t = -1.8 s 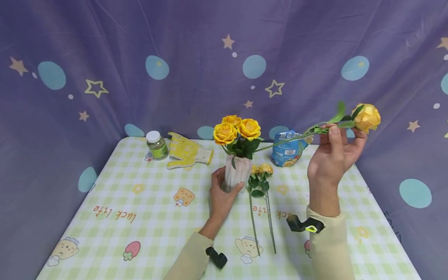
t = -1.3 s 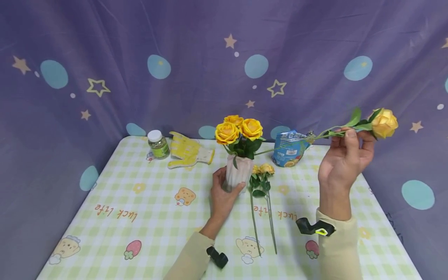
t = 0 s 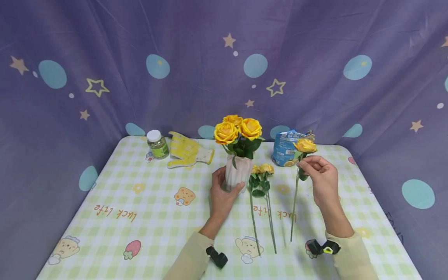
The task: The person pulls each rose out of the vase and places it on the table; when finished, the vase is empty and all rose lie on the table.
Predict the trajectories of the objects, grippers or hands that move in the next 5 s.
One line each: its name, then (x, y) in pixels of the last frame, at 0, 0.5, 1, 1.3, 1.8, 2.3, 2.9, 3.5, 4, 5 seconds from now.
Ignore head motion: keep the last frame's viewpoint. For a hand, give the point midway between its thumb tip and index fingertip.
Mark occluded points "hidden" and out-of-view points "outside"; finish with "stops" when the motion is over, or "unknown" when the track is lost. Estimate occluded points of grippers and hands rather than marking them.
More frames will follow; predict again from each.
yellow rose: (305, 146) (288, 157) (282, 166) stops
right hand: (297, 161) (283, 169) (276, 177) (276, 178) (279, 175) (286, 167) (286, 169) (262, 174) (245, 166) (224, 154)

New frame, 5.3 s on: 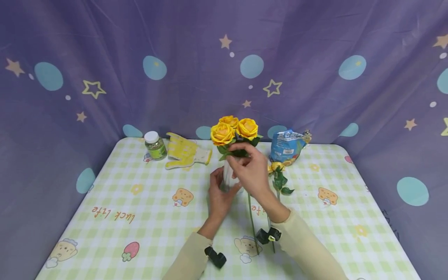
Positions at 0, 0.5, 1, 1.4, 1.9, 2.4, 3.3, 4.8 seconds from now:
yellow rose: (223, 135) (224, 135) (230, 131) (243, 127) (278, 115) (327, 105) (367, 104) (294, 162)
right hand: (222, 153) (225, 151) (229, 148) (238, 144) (261, 136) (291, 125) (330, 129) (291, 176)

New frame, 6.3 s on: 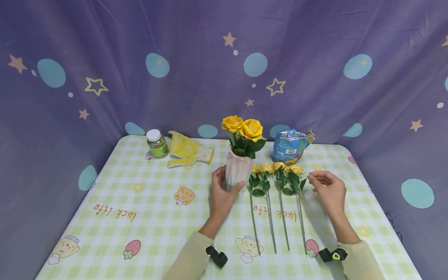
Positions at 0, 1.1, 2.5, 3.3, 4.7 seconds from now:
yellow rose: (252, 130) (252, 130) (252, 130) (252, 130) (265, 124)
right hand: (305, 174) (295, 172) (254, 159) (243, 150) (250, 141)

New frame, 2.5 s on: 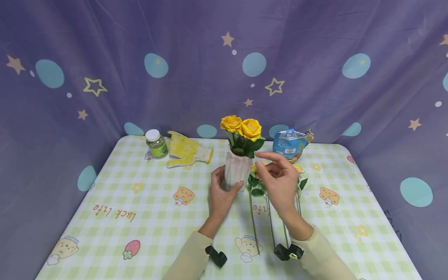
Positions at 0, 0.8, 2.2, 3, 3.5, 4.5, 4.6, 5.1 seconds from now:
yellow rose: (251, 129) (251, 129) (264, 123) (280, 113) (301, 106) (391, 109) (393, 110) (359, 127)
right hand: (253, 159) (242, 150) (249, 140) (262, 131) (279, 125) (339, 127) (342, 129) (330, 147)

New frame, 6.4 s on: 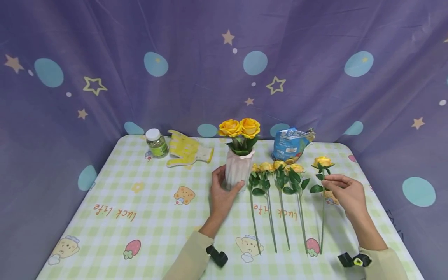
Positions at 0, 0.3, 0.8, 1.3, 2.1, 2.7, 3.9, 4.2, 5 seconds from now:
yellow rose: (323, 163) (317, 168) (315, 172) stops
right hand: (316, 180) (314, 184) (312, 188) (315, 186) (318, 185) (316, 177) (273, 168) (264, 160) (251, 149)

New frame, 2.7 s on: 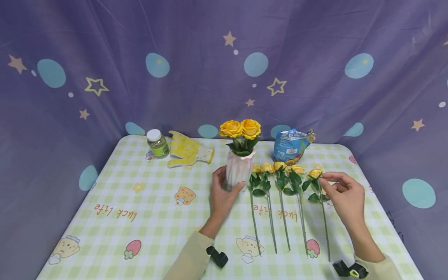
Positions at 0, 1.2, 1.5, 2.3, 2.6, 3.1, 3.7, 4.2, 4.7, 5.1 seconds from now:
yellow rose: (251, 129) (251, 129) (251, 129) (251, 129) (251, 129) (251, 129) (256, 122) (267, 116) (286, 107) (299, 102)
right hand: (316, 178) (274, 168) (265, 160) (252, 150) (250, 146) (248, 143) (253, 136) (262, 129) (278, 121) (288, 116)

